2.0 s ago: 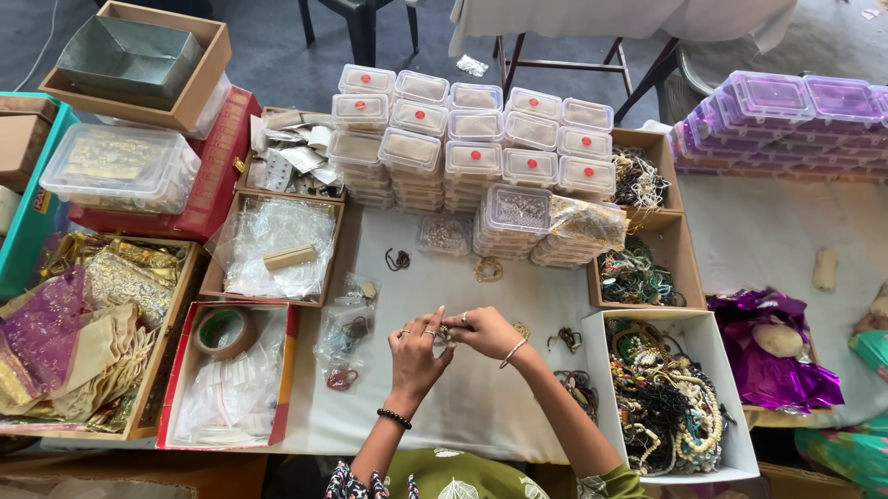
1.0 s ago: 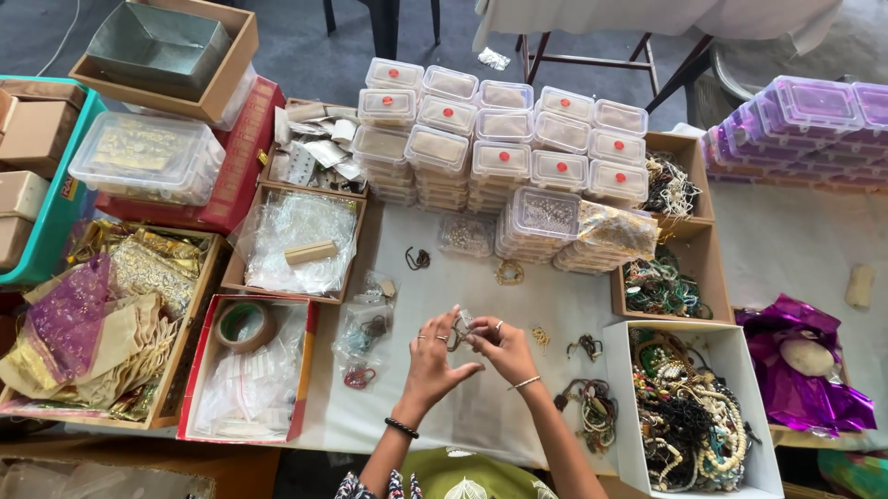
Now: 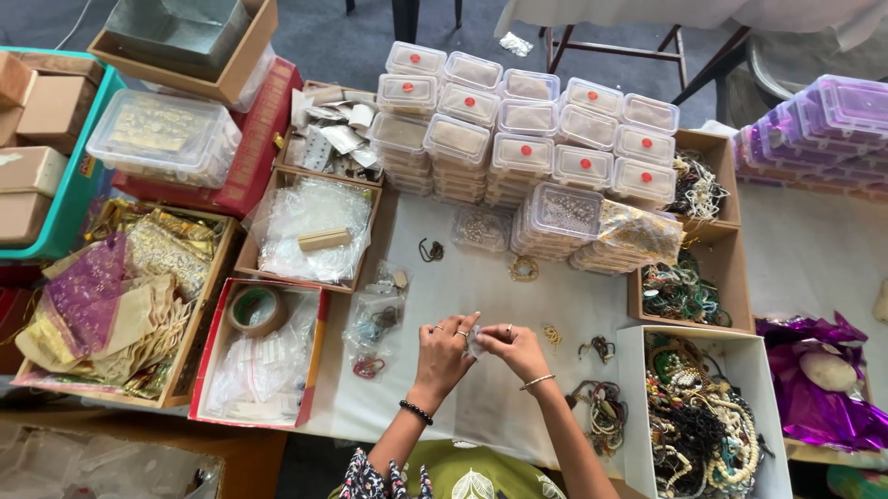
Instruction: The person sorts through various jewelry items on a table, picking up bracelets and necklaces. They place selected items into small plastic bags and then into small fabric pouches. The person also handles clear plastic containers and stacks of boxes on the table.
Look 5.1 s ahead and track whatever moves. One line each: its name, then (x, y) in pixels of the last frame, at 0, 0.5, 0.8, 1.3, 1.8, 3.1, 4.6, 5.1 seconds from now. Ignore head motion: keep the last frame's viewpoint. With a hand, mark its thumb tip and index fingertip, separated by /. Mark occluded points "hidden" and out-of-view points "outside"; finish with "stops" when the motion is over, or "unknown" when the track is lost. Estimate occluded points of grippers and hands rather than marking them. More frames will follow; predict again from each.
small clear plastic bag with brown bracelet: (473, 342) (612, 341) (465, 353) (373, 351) stops
left hand: (474, 350)/(476, 314) (445, 342)/(407, 310) (457, 344)/(465, 337) (308, 320)/(311, 315) (301, 316)/(300, 318) (440, 342)/(440, 333) (471, 337)/(471, 330) (455, 330)/(445, 314)
right hand: (483, 334)/(478, 335) (535, 330)/(524, 322) (474, 351)/(473, 345) (476, 341)/(477, 324) (475, 343)/(475, 329) (473, 343)/(467, 345) (487, 336)/(486, 336) (490, 343)/(482, 342)

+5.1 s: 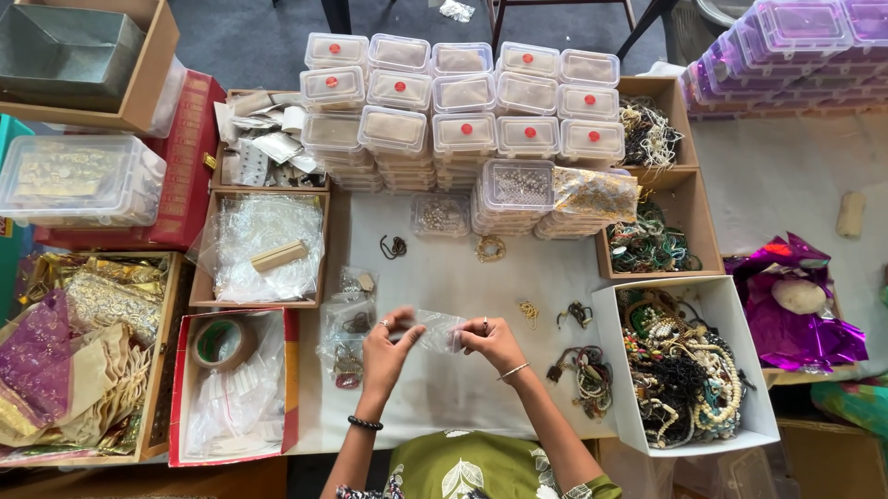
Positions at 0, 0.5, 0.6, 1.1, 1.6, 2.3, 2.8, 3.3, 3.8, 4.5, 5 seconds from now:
small clear zip bag: (437, 331) (453, 337) (451, 338) (461, 352) (456, 336) (455, 337) (457, 339) (453, 343) (442, 344) (416, 350) (441, 360)
small gold bead bracelet: (529, 309) (529, 309) (529, 309) (529, 309) (505, 316) (465, 327) (465, 333) (457, 335) (446, 337) (418, 342) (441, 354)
bunch of dark beaded strings with tassels: (586, 377) (586, 377) (586, 377) (586, 377) (586, 377) (586, 377) (586, 377) (569, 361) (557, 354) (636, 237) (636, 237)
left hand: (422, 328)/(410, 312) (450, 362)/(454, 315) (453, 362)/(456, 316) (462, 366)/(469, 328) (467, 352)/(450, 314) (473, 350)/(454, 315) (472, 347)/(460, 318) (468, 349)/(455, 330) (458, 349)/(444, 330) (435, 354)/(416, 332) (460, 365)/(443, 338)
right hand: (460, 334)/(453, 334) (460, 334)/(458, 336) (460, 335)/(458, 335) (455, 339)/(449, 335) (532, 329)/(511, 297) (467, 330)/(464, 319) (473, 334)/(465, 320) (564, 377)/(575, 345) (564, 356)/(562, 340) (676, 215)/(696, 199) (482, 362)/(446, 355)

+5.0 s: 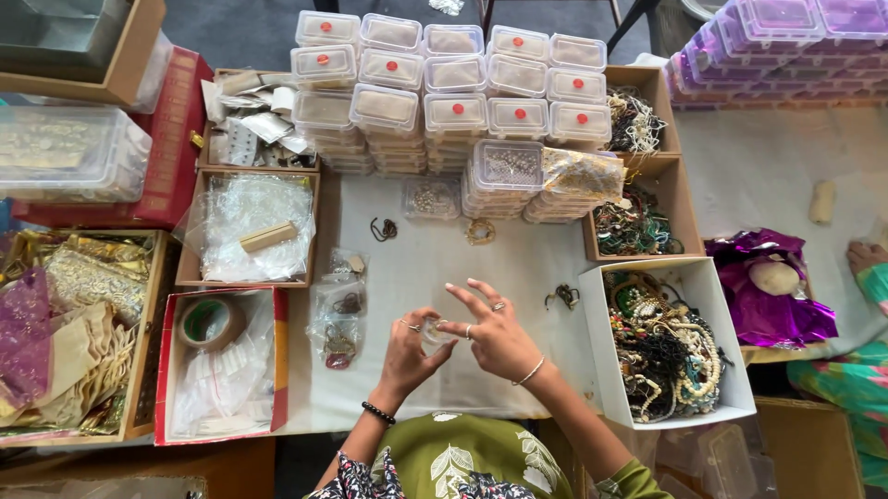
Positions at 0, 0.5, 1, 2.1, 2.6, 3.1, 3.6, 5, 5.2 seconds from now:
small clear zip bag: (434, 337) (435, 346) (434, 352) (430, 336) (438, 339) (434, 318) hidden (355, 309) (355, 309)
small gold bead bracelet: (434, 331) hidden hidden (427, 353) (439, 350) (442, 318) hidden (359, 307) (359, 307)
dark bead bracelet with cord: (562, 297) (562, 297) (562, 297) (562, 297) (562, 297) (562, 297) (562, 297) (451, 329) (468, 319)
left hand: (454, 342)/(436, 316) (452, 356)/(445, 330) (457, 360)/(439, 327) (419, 336)/(431, 342) (427, 348)/(431, 336) (412, 316)/(408, 315) (439, 312)/(433, 296) (455, 334)/(454, 326) (458, 331)/(457, 319)
right hand: (476, 338)/(440, 331) (461, 357)/(445, 353) (443, 378)/(433, 351) (452, 341)/(459, 326) (453, 348)/(452, 334) (480, 331)/(477, 322) (503, 358)/(506, 339) unknown

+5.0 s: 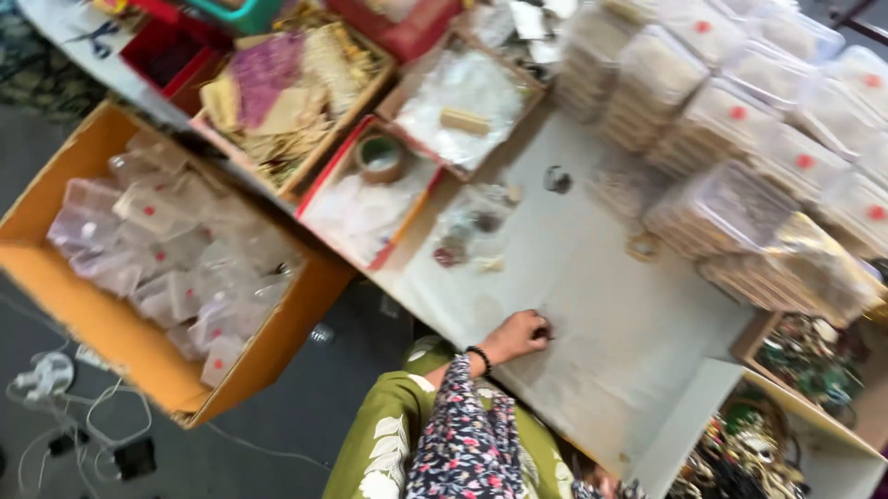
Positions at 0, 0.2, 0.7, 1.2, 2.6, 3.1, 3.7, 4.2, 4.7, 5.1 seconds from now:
dark bead bracelet with cord: (542, 333) (564, 338) hidden hidden hidden hidden hidden (560, 340) hidden hidden
left hand: (545, 341)/(549, 334) (550, 343)/(557, 332) (273, 259)/(277, 258) (320, 272)/(301, 261) (222, 277)/(238, 264) (205, 278)/(214, 269) (304, 249)/(301, 250) (503, 319)/(503, 316) (589, 368)/(587, 364) (615, 350)/(611, 346)

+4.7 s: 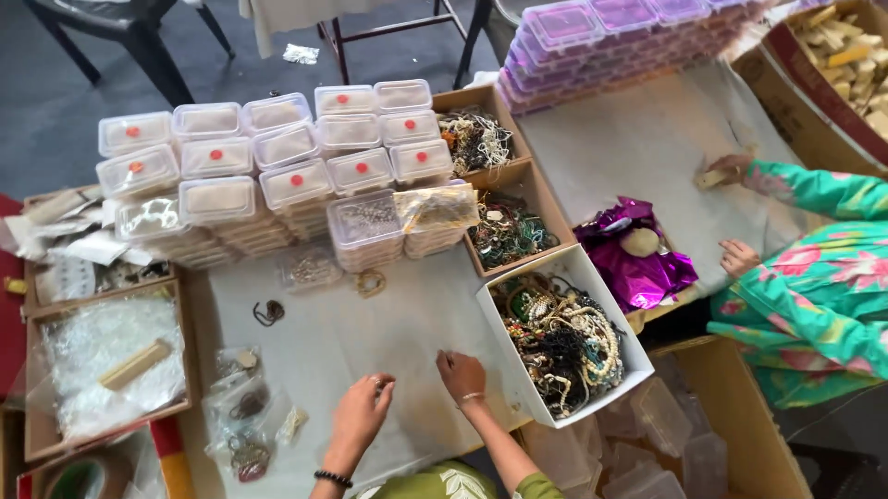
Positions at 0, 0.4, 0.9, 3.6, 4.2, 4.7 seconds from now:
small clear zip bag: hidden hidden hidden (457, 334) (359, 377) (362, 377)
left hand: (393, 386)/(393, 383) (398, 353)/(396, 352) (134, 496)/(119, 498) outside (354, 382)/(354, 379) (363, 388)/(354, 372)
right hand: (441, 352)/(446, 369) (446, 370)/(453, 377) (439, 348)/(450, 359) (466, 345)/(465, 346) (355, 387)/(373, 387) (372, 376)/(375, 367)

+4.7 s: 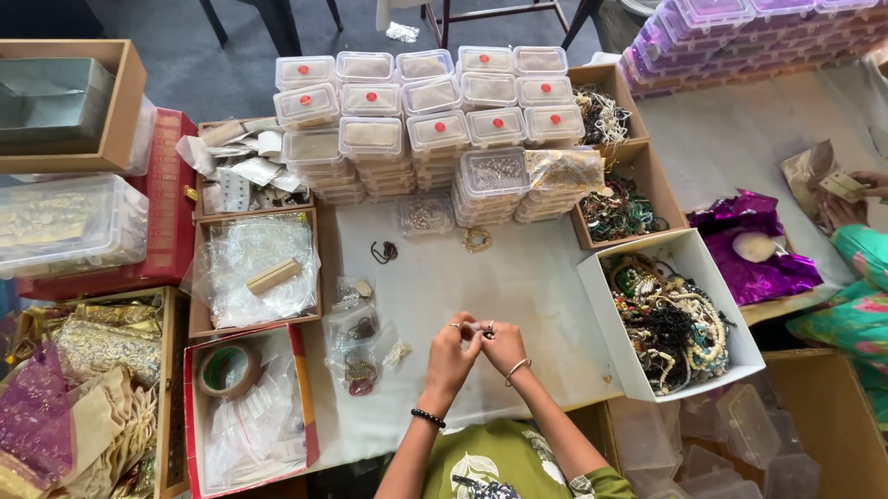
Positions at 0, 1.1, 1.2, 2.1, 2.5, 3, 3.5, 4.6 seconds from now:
dark bead bracelet with cord: (487, 334) hidden hidden (458, 339) (446, 337) (442, 339) (446, 344) (457, 346)
small clear zip bag: (469, 328) (468, 348) (463, 341) (454, 343) (444, 339) (441, 342) (445, 346) (456, 341)
left hand: (476, 335)/(468, 320) (474, 368)/(474, 335) (472, 363)/(467, 333) (474, 352)/(457, 323) (462, 344)/(446, 323) (461, 341)/(443, 323) (462, 343)/(448, 320) (445, 331)/(451, 329)
right hand: (473, 331)/(475, 325) (469, 345)/(474, 341) (475, 342)/(478, 337) (504, 302)/(484, 283) (489, 348)/(451, 339) (486, 342)/(464, 326) (473, 347)/(460, 341) (469, 327)/(464, 331)

